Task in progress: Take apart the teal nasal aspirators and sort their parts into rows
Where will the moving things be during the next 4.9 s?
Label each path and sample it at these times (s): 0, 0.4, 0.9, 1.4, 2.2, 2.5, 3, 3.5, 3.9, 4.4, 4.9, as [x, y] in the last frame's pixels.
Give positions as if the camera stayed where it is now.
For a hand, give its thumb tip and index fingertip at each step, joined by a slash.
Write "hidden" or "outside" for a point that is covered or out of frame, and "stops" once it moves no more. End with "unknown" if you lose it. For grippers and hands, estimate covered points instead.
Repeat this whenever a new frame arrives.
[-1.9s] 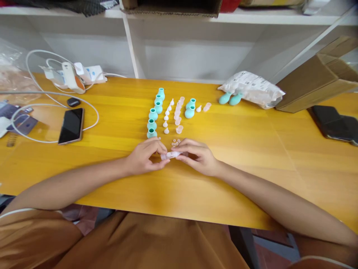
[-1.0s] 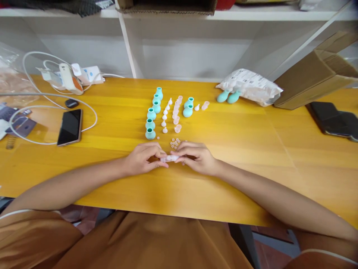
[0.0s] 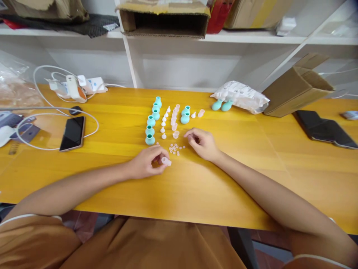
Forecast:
teal aspirator bulb: [185, 118] [185, 118] [188, 118] [197, 126] [187, 139] [185, 145] [180, 147] [178, 149] [176, 150] [176, 154] [175, 156]
clear nozzle assembly with white tip: [166, 161] [167, 162] [166, 161] [164, 158] [165, 154] [165, 154] [164, 154] [163, 154] [162, 154] [162, 156] [162, 158]
left hand: [167, 164]/[167, 161] [169, 164]/[170, 160] [168, 164]/[169, 159] [168, 161]/[165, 158] [168, 158]/[167, 155] [167, 157]/[168, 155] [168, 157]/[166, 153] [169, 157]/[165, 152] [167, 157]/[162, 154] [167, 159]/[161, 157] [167, 160]/[166, 156]
right hand: [188, 137]/[185, 138] [192, 130]/[187, 122] [187, 133]/[185, 119] [191, 130]/[193, 123] [185, 143]/[183, 135] [183, 144]/[181, 141] [180, 154]/[178, 143] [179, 156]/[177, 143] [179, 156]/[176, 146] [179, 162]/[176, 150] [178, 163]/[177, 152]

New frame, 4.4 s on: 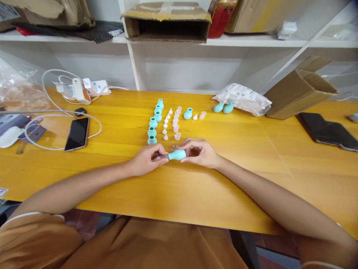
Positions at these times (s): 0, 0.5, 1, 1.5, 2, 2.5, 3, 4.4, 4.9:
teal aspirator bulb: [178, 155] [177, 157] [177, 157] [176, 157] [176, 157] [178, 157] [177, 159] [177, 155] [250, 105]
clear nozzle assembly with white tip: [163, 157] [163, 159] [164, 159] [163, 159] [163, 159] [164, 158] [163, 160] [164, 162] [273, 106]
left hand: [168, 160]/[163, 158] [169, 161]/[168, 157] [169, 161]/[168, 157] [169, 162]/[168, 157] [169, 162]/[168, 157] [170, 163]/[168, 154] [169, 164]/[168, 156] [168, 167]/[168, 157] [165, 170]/[171, 163]
right hand: [181, 163]/[178, 151] [180, 164]/[178, 154] [180, 164]/[178, 155] [179, 162]/[180, 154] [178, 159]/[182, 156] [180, 169]/[177, 153] [177, 169]/[181, 160] [177, 159]/[172, 150] [242, 104]/[249, 102]

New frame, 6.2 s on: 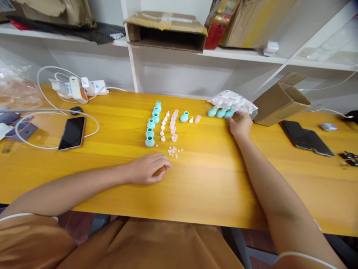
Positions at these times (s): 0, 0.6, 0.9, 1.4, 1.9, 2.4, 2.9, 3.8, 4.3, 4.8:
white cone tip: [191, 120] [191, 120] [191, 120] [191, 120] [193, 127] [194, 128] [194, 129] [173, 152] [167, 158] [167, 161]
small clear valve ring: [169, 154] [169, 154] [169, 154] [169, 154] [169, 154] [169, 154] [168, 153] [166, 155] [164, 160] hidden
left hand: [163, 170]/[169, 170] [163, 171]/[166, 176] [163, 172]/[165, 177] [164, 172]/[166, 178] [163, 167]/[172, 162] [161, 164]/[171, 157] [162, 160]/[168, 156] [163, 159]/[165, 157] [166, 164]/[164, 160] [166, 166]/[164, 161]
right hand: [228, 118]/[231, 114] [237, 117]/[238, 113] [216, 121]/[214, 120] [194, 130]/[189, 120] [195, 129]/[190, 126] [195, 129]/[190, 128] [195, 130]/[190, 129] [177, 154]/[178, 153] [171, 162]/[171, 159] [169, 165]/[169, 162]

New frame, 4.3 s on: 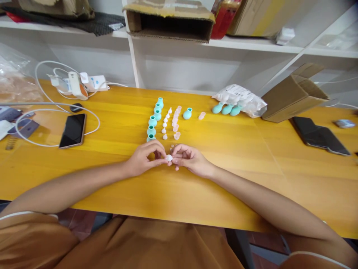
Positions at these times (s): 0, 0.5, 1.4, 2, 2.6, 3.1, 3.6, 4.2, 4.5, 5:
translucent pink connector cup: [177, 135] [177, 135] [177, 135] [177, 135] [177, 135] [177, 135] [177, 135] [177, 135] [180, 137] [167, 164]
right hand: [173, 161]/[174, 157] [171, 164]/[171, 160] [171, 164]/[171, 162] [173, 160]/[171, 158] [173, 160]/[171, 158] [173, 161]/[172, 159] [187, 143]/[185, 145] [180, 144]/[172, 140] [183, 144]/[176, 144] [185, 149]/[182, 155]

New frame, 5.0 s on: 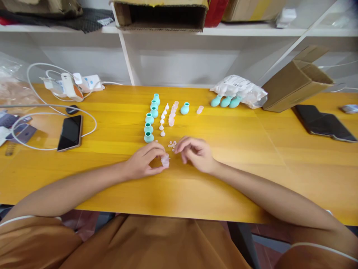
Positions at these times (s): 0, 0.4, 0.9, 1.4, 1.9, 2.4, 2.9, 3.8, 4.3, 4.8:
white cone tip: [166, 157] [167, 158] [171, 150] [170, 155] [170, 159] [169, 162] stops
translucent pink connector cup: [165, 161] [165, 162] [167, 159] [169, 167] [170, 173] [166, 163] [168, 160] [166, 161] [166, 157] [166, 157]
small clear valve ring: hidden [183, 144] [183, 143] [184, 141] [184, 141] [174, 151] [171, 157] hidden hidden hidden
left hand: [165, 165]/[167, 158] [167, 166]/[167, 160] [168, 167]/[168, 164] [164, 166]/[175, 167] [169, 175]/[176, 174] [166, 165]/[171, 163] [169, 164]/[166, 159] [170, 169]/[171, 161] [168, 162]/[167, 156] [168, 161]/[165, 155]
right hand: [183, 146]/[180, 151] [185, 145]/[182, 141] [184, 144]/[184, 145] [185, 144]/[186, 144] [186, 144]/[187, 143] [176, 154]/[175, 154] [172, 161]/[171, 159] [170, 165]/[171, 161] [171, 162]/[171, 157] [170, 165]/[168, 156]

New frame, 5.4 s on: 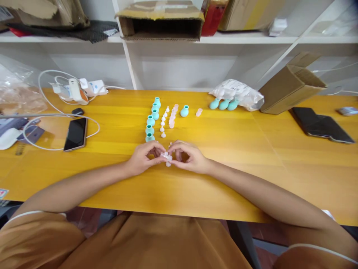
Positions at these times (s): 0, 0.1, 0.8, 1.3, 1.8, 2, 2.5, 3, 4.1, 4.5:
white cone tip: [168, 164] [168, 164] [168, 164] [170, 165] [176, 155] [175, 154] [171, 154] stops
right hand: [170, 163]/[168, 154] [170, 163]/[168, 154] [171, 168]/[168, 164] [171, 166]/[171, 165] [176, 158]/[172, 153] [175, 157]/[171, 152] [173, 158]/[168, 152] [172, 159]/[173, 156] [178, 156]/[176, 158] [177, 156]/[177, 158]

